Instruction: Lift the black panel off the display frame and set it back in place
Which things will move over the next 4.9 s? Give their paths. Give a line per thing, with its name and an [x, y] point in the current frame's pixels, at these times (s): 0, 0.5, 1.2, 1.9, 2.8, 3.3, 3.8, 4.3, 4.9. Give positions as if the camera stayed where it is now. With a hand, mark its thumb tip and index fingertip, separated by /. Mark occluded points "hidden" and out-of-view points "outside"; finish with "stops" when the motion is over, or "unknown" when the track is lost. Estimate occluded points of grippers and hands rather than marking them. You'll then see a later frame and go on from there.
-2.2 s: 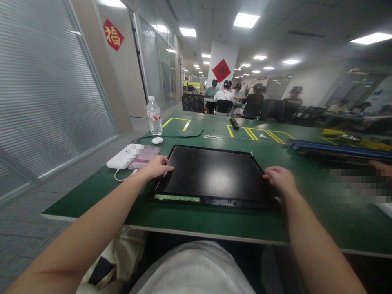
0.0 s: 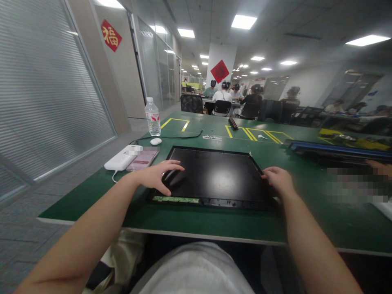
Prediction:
left hand: [169, 195]/[183, 170] [169, 195]/[186, 173] [173, 192]/[186, 174] [166, 168]/[170, 165] [162, 169]/[171, 165] [169, 167]/[171, 164] [166, 166]/[171, 157] [166, 166]/[171, 159] [170, 161]/[171, 151]

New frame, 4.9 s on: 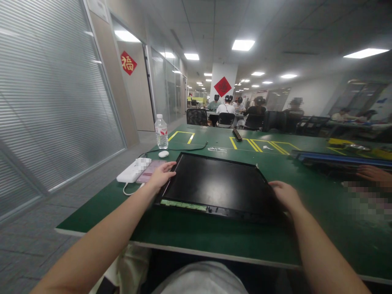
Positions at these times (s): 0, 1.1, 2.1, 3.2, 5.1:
left hand: [177, 173]/[178, 163] [184, 178]/[183, 168] [184, 176]/[184, 165] [184, 171]/[184, 156] [185, 187]/[189, 179]
right hand: [275, 189]/[268, 185] [274, 190]/[268, 186] [273, 190]/[268, 186] [270, 183]/[268, 183] unknown

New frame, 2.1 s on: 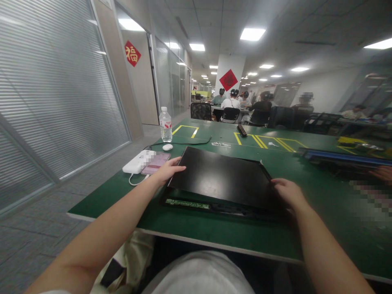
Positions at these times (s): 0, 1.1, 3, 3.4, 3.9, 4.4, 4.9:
black flat panel: [222, 177] [223, 172] hidden [303, 176] [300, 176] [291, 171] [291, 170]
left hand: [188, 169]/[188, 159] [188, 164]/[188, 149] [189, 180]/[192, 172] [189, 181]/[192, 173] stops
right hand: [277, 187]/[271, 183] [273, 180]/[271, 180] unknown

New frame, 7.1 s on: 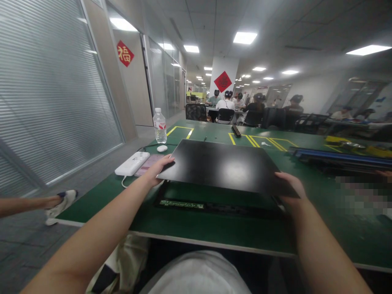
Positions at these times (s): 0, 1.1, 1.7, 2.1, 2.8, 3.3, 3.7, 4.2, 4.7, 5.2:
black flat panel: [225, 165] [214, 168] [215, 170] [215, 172] [216, 173] stops
left hand: [177, 160]/[179, 155] [172, 161]/[175, 154] [176, 165]/[175, 157] [178, 166]/[176, 159] [179, 168]/[178, 162] [180, 170]/[179, 164] [181, 171]/[180, 166] stops
right hand: [274, 175]/[274, 172] [271, 176]/[266, 173] [270, 175]/[269, 174] [271, 176]/[270, 175] [272, 177]/[271, 176] [270, 179]/[269, 177] stops

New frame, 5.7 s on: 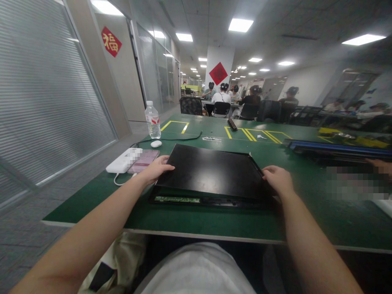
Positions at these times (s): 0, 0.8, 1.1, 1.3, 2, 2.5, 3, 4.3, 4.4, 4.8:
left hand: [177, 169]/[175, 159] [178, 167]/[176, 158] [177, 162]/[177, 155] [176, 161]/[177, 155] [175, 170]/[175, 166] [174, 170]/[173, 168] [173, 170]/[173, 168] [176, 173]/[174, 161] [177, 176]/[177, 163] [175, 190]/[183, 170]
right hand: [265, 172]/[262, 172] [266, 173]/[262, 172] [266, 173]/[262, 172] [266, 173]/[262, 173] [265, 173]/[262, 172] [265, 172]/[262, 172] [265, 172]/[262, 172] [265, 173]/[262, 172] [265, 172]/[262, 170] [255, 177]/[249, 170]

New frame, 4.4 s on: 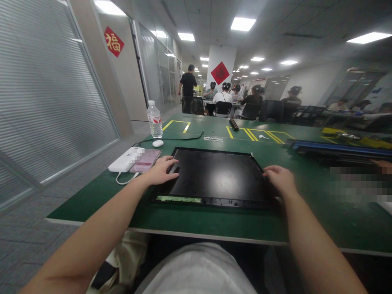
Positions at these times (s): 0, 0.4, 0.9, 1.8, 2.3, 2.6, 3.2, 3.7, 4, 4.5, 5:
left hand: [178, 175]/[178, 163] [177, 189]/[184, 170] [176, 194]/[188, 173] [180, 188]/[188, 171] [159, 159]/[154, 144] [171, 165]/[169, 151] [176, 169]/[177, 158] [167, 168]/[176, 161] [168, 165]/[176, 156] [175, 162]/[173, 154] [180, 165]/[178, 155]
right hand: [267, 173]/[264, 171] [257, 177]/[251, 170] [258, 176]/[251, 173] [258, 176]/[252, 173] [258, 176]/[252, 173] [258, 176]/[252, 173] [260, 175]/[254, 172] [266, 177]/[263, 172] [265, 176]/[264, 171] [266, 176]/[262, 172] [265, 176]/[261, 173]

